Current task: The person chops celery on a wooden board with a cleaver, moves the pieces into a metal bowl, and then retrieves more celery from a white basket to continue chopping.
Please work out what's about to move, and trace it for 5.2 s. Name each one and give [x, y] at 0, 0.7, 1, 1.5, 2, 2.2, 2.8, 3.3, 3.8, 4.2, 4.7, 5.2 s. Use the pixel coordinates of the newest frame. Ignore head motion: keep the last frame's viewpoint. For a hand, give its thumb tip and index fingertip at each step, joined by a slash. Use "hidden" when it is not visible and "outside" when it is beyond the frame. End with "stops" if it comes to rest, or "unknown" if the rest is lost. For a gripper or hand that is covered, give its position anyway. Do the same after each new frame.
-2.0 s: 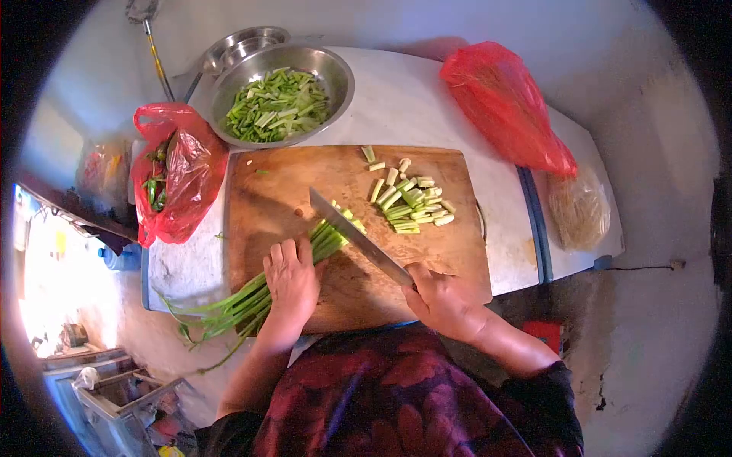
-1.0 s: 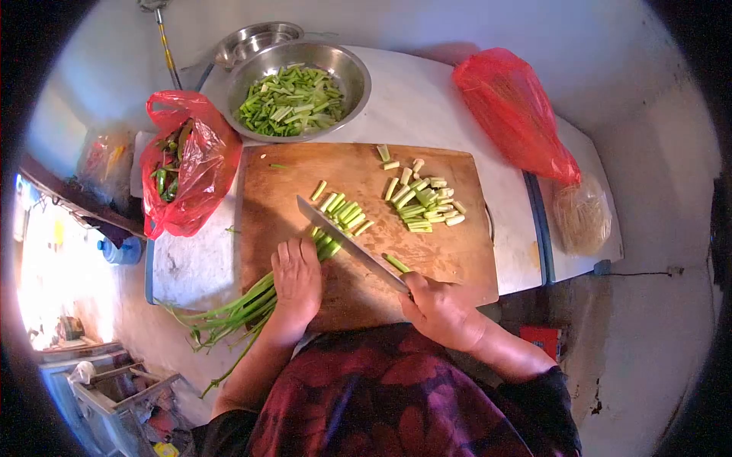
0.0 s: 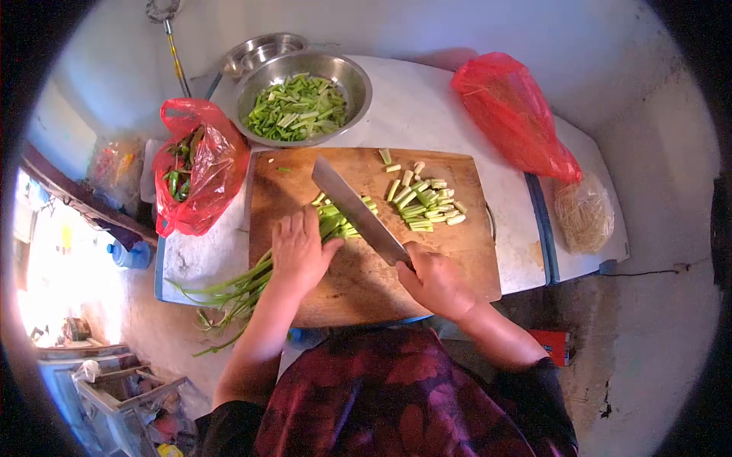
steel cleaver with dark handle: [366, 222] [335, 231] [335, 220] [323, 249] [320, 229] [331, 240] [308, 248] [309, 262] [305, 242] [317, 254] [308, 265] [305, 249]
bunch of long celery stalks: [270, 267] [262, 285] [259, 287] [256, 291] [265, 281] [258, 281] [260, 292] [261, 295] [261, 300] [261, 292] [266, 301] [269, 294]
left hand: [337, 241]/[310, 210] [305, 274]/[292, 248] [303, 270]/[289, 244] [294, 272]/[290, 248] [303, 263]/[297, 234] [306, 270]/[280, 232] [290, 280]/[282, 262] [290, 272]/[286, 256] [301, 280]/[298, 272] [302, 295]/[276, 264] [302, 300]/[279, 277] [290, 287]/[278, 267]
right hand: [400, 265]/[409, 256] [373, 263]/[383, 250] [366, 261]/[376, 251] [366, 285]/[374, 276] [359, 271]/[370, 258] [374, 285]/[384, 269] [356, 274]/[358, 266] [356, 294]/[364, 280] [346, 272]/[352, 260] [367, 291]/[377, 277] [357, 296]/[363, 281] [351, 286]/[359, 273]

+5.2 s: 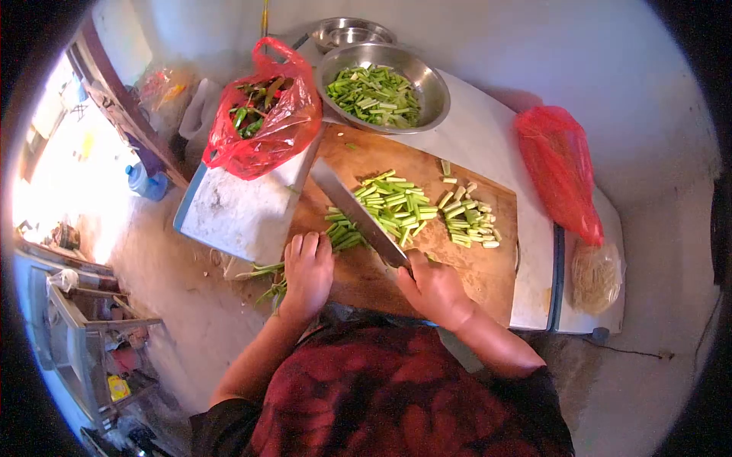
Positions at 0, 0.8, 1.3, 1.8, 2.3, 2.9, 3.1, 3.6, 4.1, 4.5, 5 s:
steel cleaver with dark handle: [365, 224] [355, 220] [372, 234] [352, 242] [350, 237] [349, 224] [352, 227] [360, 230] [358, 256] [349, 260] [347, 237]
bunch of long celery stalks: [304, 258] [300, 259] [312, 255] [297, 261] [301, 255] [306, 244] [314, 249] [317, 247] [323, 255] stops
left hand: [328, 258]/[324, 235] [334, 251]/[336, 244] [333, 271]/[316, 232] [320, 269]/[317, 250] [326, 256]/[327, 244] [330, 257]/[324, 235] [317, 288]/[304, 240] [314, 269]/[307, 238] [324, 267]/[318, 260] [325, 271]/[325, 263] [327, 270]/[328, 264]
right hand: [399, 272]/[409, 262] [383, 265]/[394, 255] [407, 283]/[418, 271] [389, 287]/[399, 274] [389, 284]/[401, 273] [376, 267]/[389, 259] [382, 273]/[394, 265] [395, 281]/[406, 271] [398, 300]/[405, 287] [393, 301]/[400, 291] [383, 281]/[390, 271]

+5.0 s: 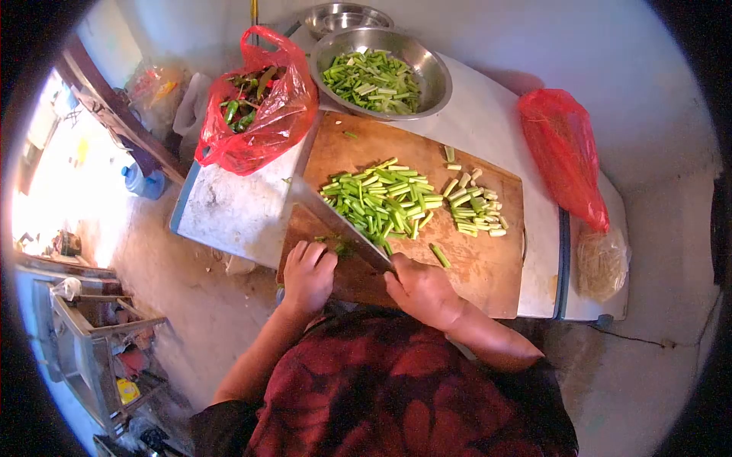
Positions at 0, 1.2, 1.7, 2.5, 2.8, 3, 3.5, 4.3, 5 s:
steel cleaver with dark handle: [349, 232] [349, 248] [340, 230] [369, 238] [491, 238] [480, 223] [469, 211] [437, 201] [478, 125]
pile of chopped green celery: [380, 200] [380, 200] [380, 200] [380, 200] [389, 208] [394, 203] [387, 202] [401, 200] [436, 125]
left hand: [330, 266]/[330, 260] [325, 267]/[324, 255] [326, 274]/[323, 262] [336, 274]/[328, 254] [367, 266]/[341, 189] [373, 256]/[361, 177] [378, 250]/[368, 175] [432, 226]/[424, 184] [473, 137]/[470, 101]
right hand: [388, 277]/[395, 265] [391, 287]/[400, 278] [380, 270]/[386, 265] [406, 285]/[415, 283] [496, 284]/[495, 299] [492, 267]/[496, 274] [480, 253]/[486, 256] [438, 246]/[438, 258] [476, 168]/[471, 172]

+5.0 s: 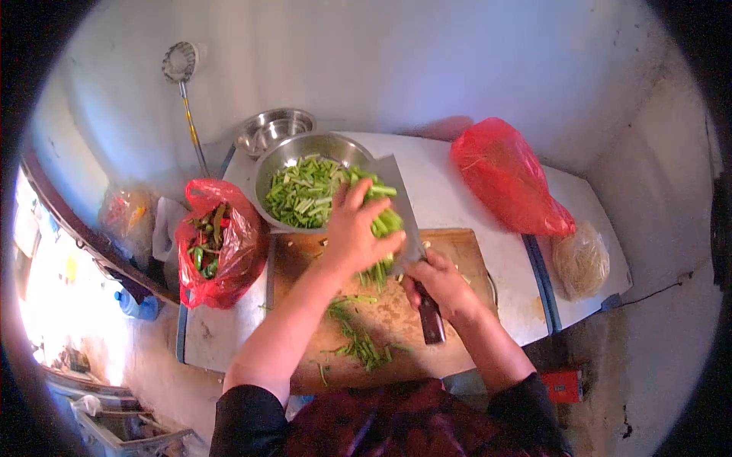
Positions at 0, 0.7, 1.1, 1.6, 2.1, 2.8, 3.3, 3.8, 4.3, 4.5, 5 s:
steel cleaver with dark handle: [396, 223] [402, 226] [427, 257] [444, 289] [425, 317] [428, 314] [412, 324] [443, 314] [410, 324] [389, 323] [348, 324]
pile of chopped green celery: [371, 222] [312, 190] stops
left hand: [395, 234]/[384, 202] [342, 266]/[333, 241] [357, 323]/[351, 303] [410, 375]/[404, 339] [364, 376]/[328, 332] [350, 304]/[352, 292] [346, 320]/[342, 296] [380, 321]/[380, 310] [358, 365]/[322, 316] [355, 338]/[322, 301] [344, 309]/[326, 290]
right hand: [404, 263]/[402, 267] [423, 264]/[427, 274] [445, 294]/[448, 309] [462, 328]/[461, 333] [447, 351]/[446, 355] [443, 353]/[442, 357] [434, 361]/[432, 361] [458, 355]/[457, 359] [430, 360]/[434, 368] [410, 359]/[413, 364] [360, 358]/[363, 362]

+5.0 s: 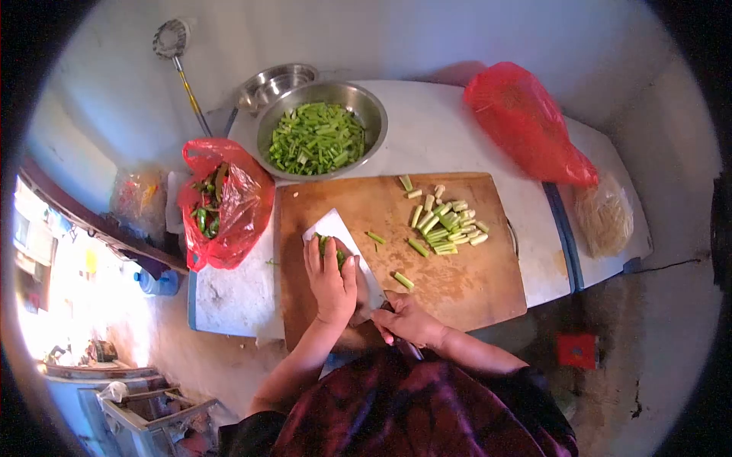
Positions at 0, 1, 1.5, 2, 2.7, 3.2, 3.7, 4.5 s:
steel cleaver with dark handle: [355, 274] [442, 270] [434, 288] [415, 283] [483, 248] [488, 247] [457, 259] [444, 257]
left hand: [351, 258]/[332, 238] [392, 301]/[398, 291] [397, 299]/[400, 291] [393, 302]/[396, 294] [359, 202]/[361, 194] [410, 265]/[416, 256] stops
right hand: [368, 312]/[372, 317] [474, 311]/[480, 305] [469, 318]/[474, 306] [458, 316]/[460, 310] [507, 297]/[508, 284] [514, 294]/[517, 288] [486, 291]/[492, 283] [477, 283]/[480, 274]

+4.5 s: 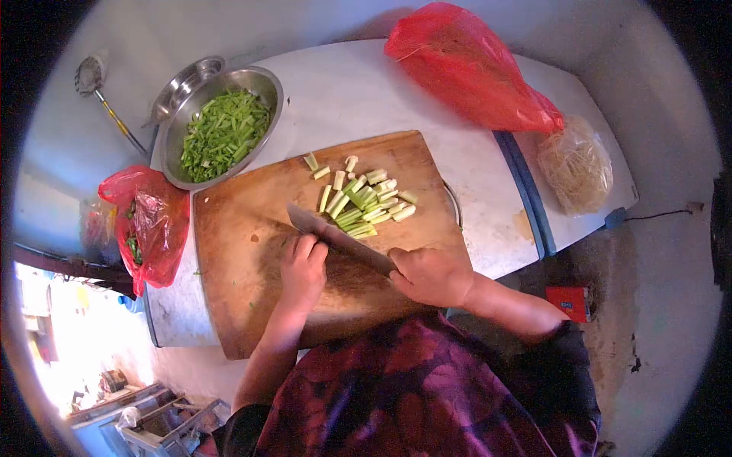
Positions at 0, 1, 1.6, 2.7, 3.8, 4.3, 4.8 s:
steel cleaver with dark handle: [349, 247] [424, 236] [384, 269] [381, 274] [436, 223] [402, 266] [391, 285]
left hand: [321, 255]/[322, 253] [330, 279]/[338, 267] [334, 274]/[335, 267] [332, 279]/[335, 272] [345, 226]/[343, 222] [341, 297]/[345, 284] [343, 294]/[346, 283]
right hand: [393, 274]/[400, 261] [458, 286]/[461, 275] [436, 301]/[441, 287] [431, 304]/[438, 292] [470, 278]/[476, 279] [452, 299]/[457, 290] [449, 310]/[452, 302]

